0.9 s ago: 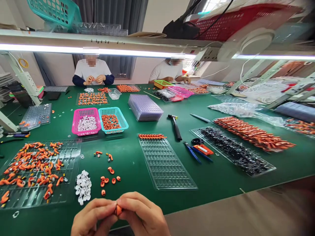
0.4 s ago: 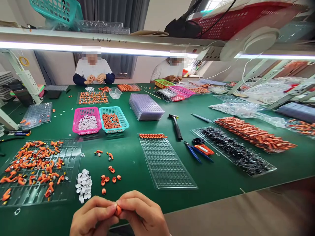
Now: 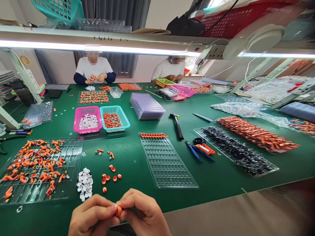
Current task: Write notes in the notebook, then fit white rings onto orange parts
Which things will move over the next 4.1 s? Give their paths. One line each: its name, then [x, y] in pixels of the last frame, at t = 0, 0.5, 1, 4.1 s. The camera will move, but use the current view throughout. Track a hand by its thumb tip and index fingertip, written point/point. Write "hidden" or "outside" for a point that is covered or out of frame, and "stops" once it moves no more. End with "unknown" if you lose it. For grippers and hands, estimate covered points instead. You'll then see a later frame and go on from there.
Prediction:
small orange plastic part: [119, 210] [119, 216] [121, 226] [126, 201]
right hand: [119, 211]/[118, 212] [117, 216]/[122, 222] [120, 224]/[123, 231] [127, 200]/[127, 209]

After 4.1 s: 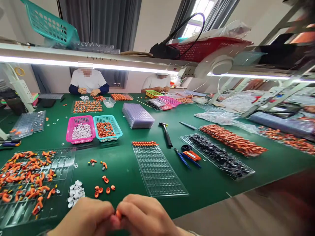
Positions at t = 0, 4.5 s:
small orange plastic part: [118, 215] [115, 229]
right hand: [118, 213]/[119, 224] [120, 224]/[113, 228]

